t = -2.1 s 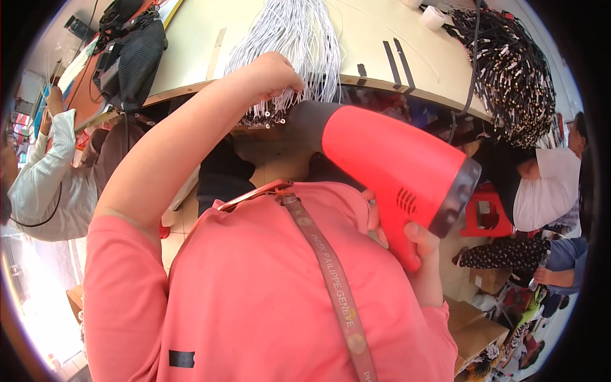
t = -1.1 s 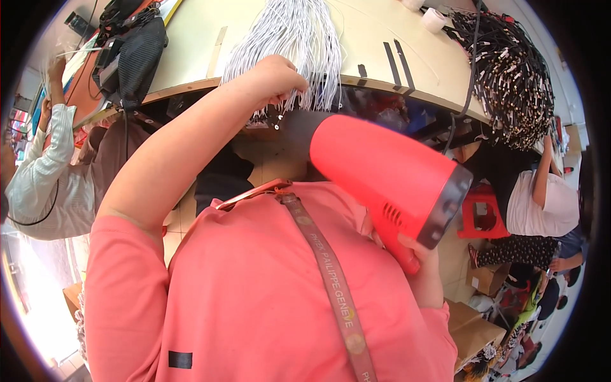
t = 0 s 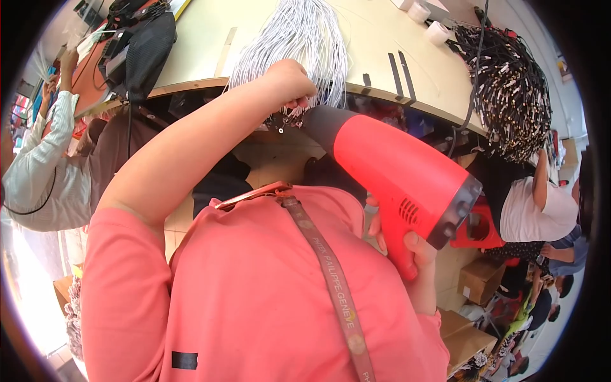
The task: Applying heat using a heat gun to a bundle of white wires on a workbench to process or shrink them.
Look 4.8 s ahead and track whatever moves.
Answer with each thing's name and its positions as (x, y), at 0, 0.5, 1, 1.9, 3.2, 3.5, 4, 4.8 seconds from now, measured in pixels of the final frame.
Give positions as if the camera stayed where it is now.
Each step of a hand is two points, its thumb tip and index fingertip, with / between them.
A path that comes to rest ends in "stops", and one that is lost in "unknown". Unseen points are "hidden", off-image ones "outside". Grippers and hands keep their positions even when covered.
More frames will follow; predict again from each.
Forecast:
red heat gun: (397, 170) (400, 170) (405, 171) (409, 174) (417, 175) (419, 174) (404, 174) (399, 166)
left hand: (315, 91)/(306, 92) (311, 88)/(302, 94) (298, 78)/(292, 84) (289, 86)/(288, 77) (318, 98)/(305, 100) (307, 98)/(294, 99) (299, 97)/(287, 98) (305, 102)/(286, 101)
right hand: (417, 236)/(382, 200) (414, 235)/(392, 195) (428, 230)/(392, 191) (429, 234)/(400, 196) (437, 236)/(404, 196) (438, 234)/(406, 197) (425, 236)/(390, 199) (419, 231)/(384, 198)

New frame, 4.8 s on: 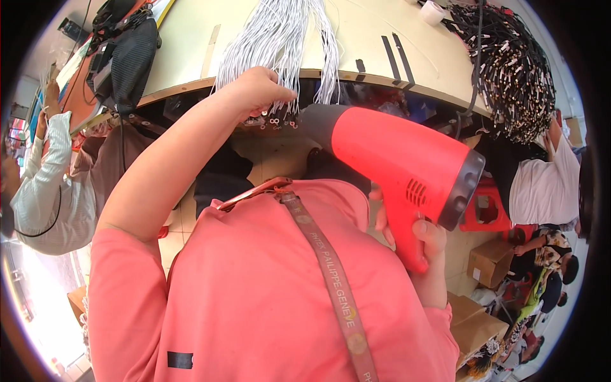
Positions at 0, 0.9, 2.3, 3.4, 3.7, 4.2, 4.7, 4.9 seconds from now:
red heat gun: (399, 157) (387, 163) (389, 159) (389, 165) (402, 166) (391, 174) (424, 162) (422, 164)
left hand: (297, 94)/(276, 95) (292, 92)/(280, 98) (287, 95)/(276, 98) (286, 97)/(272, 102) (277, 94)/(263, 99) (275, 97)/(262, 101) (299, 92)/(303, 89) (293, 100)/(298, 95)
right hand: (422, 227)/(386, 190) (411, 229)/(375, 195) (416, 227)/(382, 190) (416, 232)/(384, 195) (426, 232)/(394, 191) (420, 233)/(382, 201) (446, 224)/(417, 179) (445, 224)/(415, 180)

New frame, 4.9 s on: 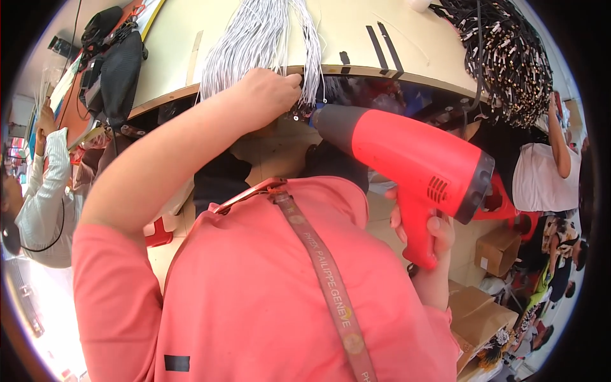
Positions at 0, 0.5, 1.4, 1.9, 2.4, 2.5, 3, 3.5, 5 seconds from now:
red heat gun: (414, 156) (416, 153) (371, 132) (364, 125) (365, 122) (369, 123) (375, 121) (359, 128) (436, 167)
left hand: (280, 99)/(285, 94) (240, 91)/(253, 91) (239, 92)/(251, 90) (240, 90)/(259, 86) (242, 90)/(276, 64) (241, 90)/(277, 62) (235, 91)/(260, 86) (233, 94)/(243, 92) (321, 74)/(303, 81)
right hand: (440, 218)/(409, 172) (440, 218)/(403, 174) (405, 197)/(363, 170) (400, 188)/(355, 167) (403, 184)/(359, 158) (405, 186)/(359, 161) (409, 183)/(365, 161) (396, 183)/(357, 152) (457, 228)/(422, 188)

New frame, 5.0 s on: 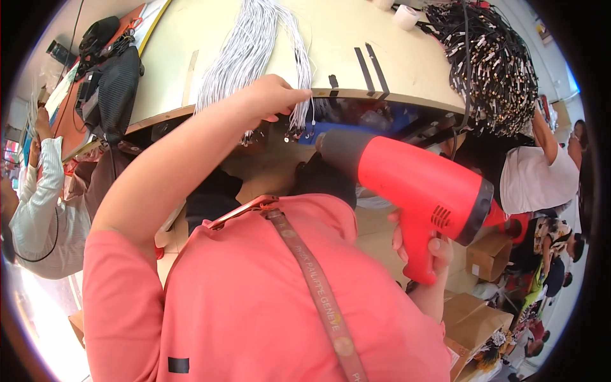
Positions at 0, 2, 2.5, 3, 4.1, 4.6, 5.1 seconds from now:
red heat gun: (418, 183) (412, 173) (419, 162) (398, 147) (405, 142) (405, 141) (407, 135)
bundle of white wires: (243, 62) (248, 42) (254, 44) (253, 46) (257, 44) stops
left hand: (309, 97)/(292, 104) (282, 85)/(277, 79) (300, 66)/(289, 75) (289, 65)/(273, 80) (280, 79)/(268, 82) (277, 84)/(269, 88) (277, 84)/(269, 88)
right hand: (439, 239)/(406, 203) (436, 231)/(407, 190) (440, 227)/(404, 185) (427, 210)/(387, 171) (436, 200)/(398, 164) (434, 202)/(396, 166) (433, 199)/(393, 164)

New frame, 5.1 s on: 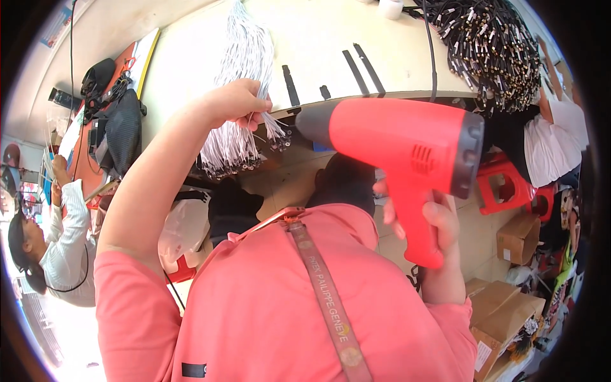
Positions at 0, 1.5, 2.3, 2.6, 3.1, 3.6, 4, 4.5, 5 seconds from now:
red heat gun: (401, 139) (377, 174) (403, 156) (386, 151) (378, 128) (378, 127) (374, 118) (380, 138) (403, 159)
left hand: (270, 104)/(264, 110) (279, 105)/(263, 108) (256, 103)/(260, 100) (248, 102)/(253, 99) (246, 104)/(251, 101) (241, 103)/(248, 100) (242, 103)/(243, 102) (241, 102)/(245, 101) (265, 91)/(267, 89)
right hand: (432, 207)/(393, 171) (413, 235)/(377, 199) (441, 214)/(399, 178) (426, 212)/(383, 178) (420, 184)/(378, 155) (421, 179)/(379, 154) (418, 178)/(372, 156) (423, 196)/(378, 171) (438, 215)/(400, 179)

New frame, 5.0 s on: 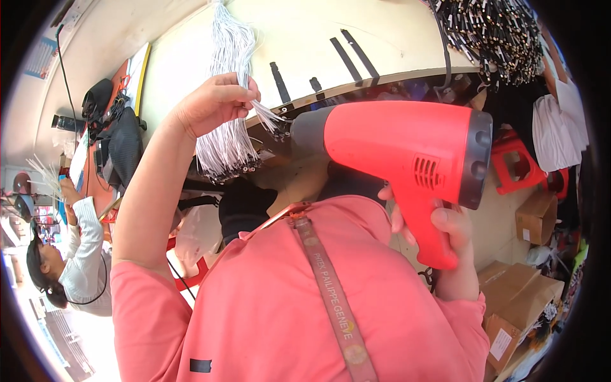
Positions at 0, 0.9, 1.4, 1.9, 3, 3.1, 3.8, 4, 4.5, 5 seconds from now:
red heat gun: (401, 148) (409, 177) (417, 162) (406, 172) (437, 176) (436, 176) (423, 169) (421, 170) (416, 161) (419, 163)
bundle of white wires: (230, 67) (235, 67) (227, 76) (224, 88) (224, 79) (225, 78) (229, 75) stops
left hand: (253, 92)/(256, 90) (294, 93)/(277, 94) (297, 93)/(279, 88) (307, 88)/(289, 83) (297, 87)/(291, 87) (293, 89)/(288, 89) (282, 103)/(282, 99) (277, 106)/(278, 102) (272, 105)/(276, 98) (262, 99)/(271, 93)
right hand: (442, 208)/(402, 170) (439, 245)/(400, 201) (445, 235)/(407, 187) (435, 249)/(405, 201) (456, 242)/(425, 195) (455, 240)/(424, 194) (450, 234)/(413, 186) (448, 235)/(412, 187) (448, 228)/(411, 181) (451, 233)/(409, 186)

